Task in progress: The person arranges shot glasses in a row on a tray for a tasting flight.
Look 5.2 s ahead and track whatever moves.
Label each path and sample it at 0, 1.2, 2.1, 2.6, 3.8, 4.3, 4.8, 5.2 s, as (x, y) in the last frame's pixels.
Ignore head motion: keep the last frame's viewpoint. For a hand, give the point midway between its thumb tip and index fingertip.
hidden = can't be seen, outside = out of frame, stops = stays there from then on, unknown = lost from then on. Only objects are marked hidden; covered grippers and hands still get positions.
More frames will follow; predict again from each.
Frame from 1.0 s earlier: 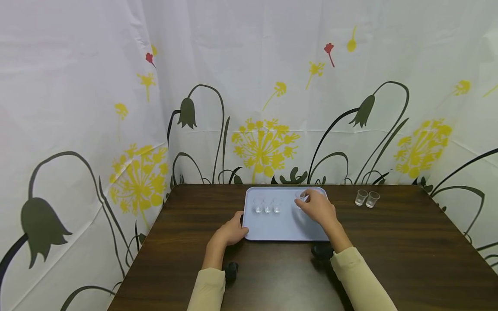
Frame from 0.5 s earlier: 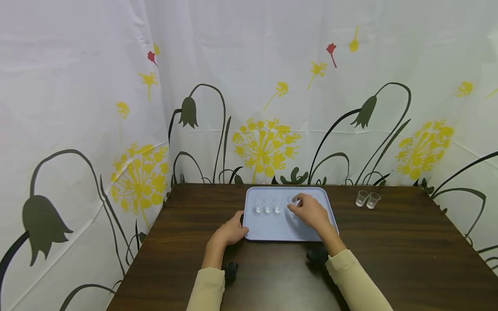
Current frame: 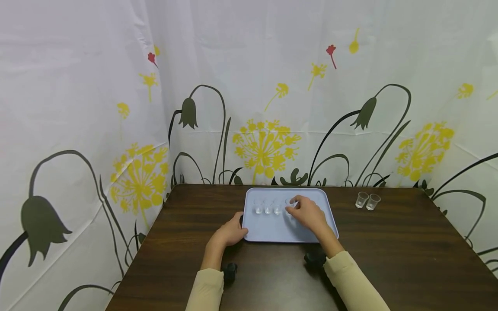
right hand: (278, 205) (277, 206) (288, 204) (305, 196) (351, 192) (353, 196) (348, 195) (343, 195)

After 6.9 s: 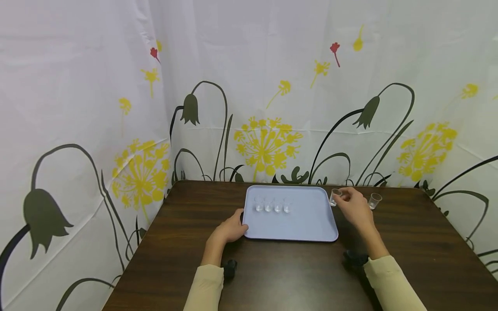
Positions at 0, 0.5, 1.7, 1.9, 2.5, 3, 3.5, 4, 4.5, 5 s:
clear shot glass: (335, 198) (320, 200) (299, 206) stops
right hand: (326, 192) (310, 193) (289, 201) (289, 201) (288, 201) (289, 203) (299, 201) (324, 192) (344, 186) (366, 184)

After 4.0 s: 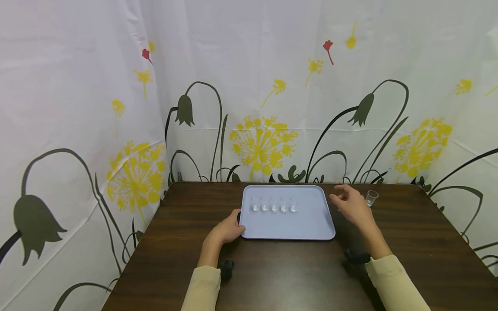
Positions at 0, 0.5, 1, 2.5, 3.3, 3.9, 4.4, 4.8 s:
right hand: (321, 191) (340, 184) (362, 182) (362, 195) (363, 193) (362, 195) stops

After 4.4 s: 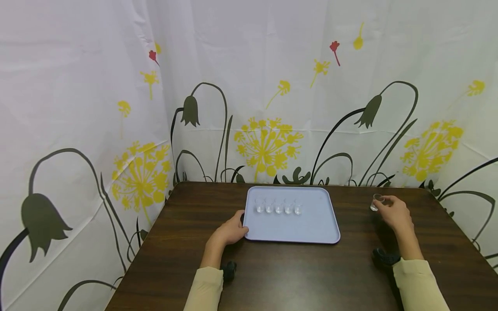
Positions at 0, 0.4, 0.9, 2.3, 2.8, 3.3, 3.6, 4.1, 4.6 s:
clear shot glass: (377, 202) (375, 203) (369, 203) (340, 204) (330, 206) (317, 208) (312, 208) (308, 208) (307, 208)
right hand: (367, 198) (366, 198) (359, 198) (328, 199) (317, 201) (307, 204) (303, 205) stops

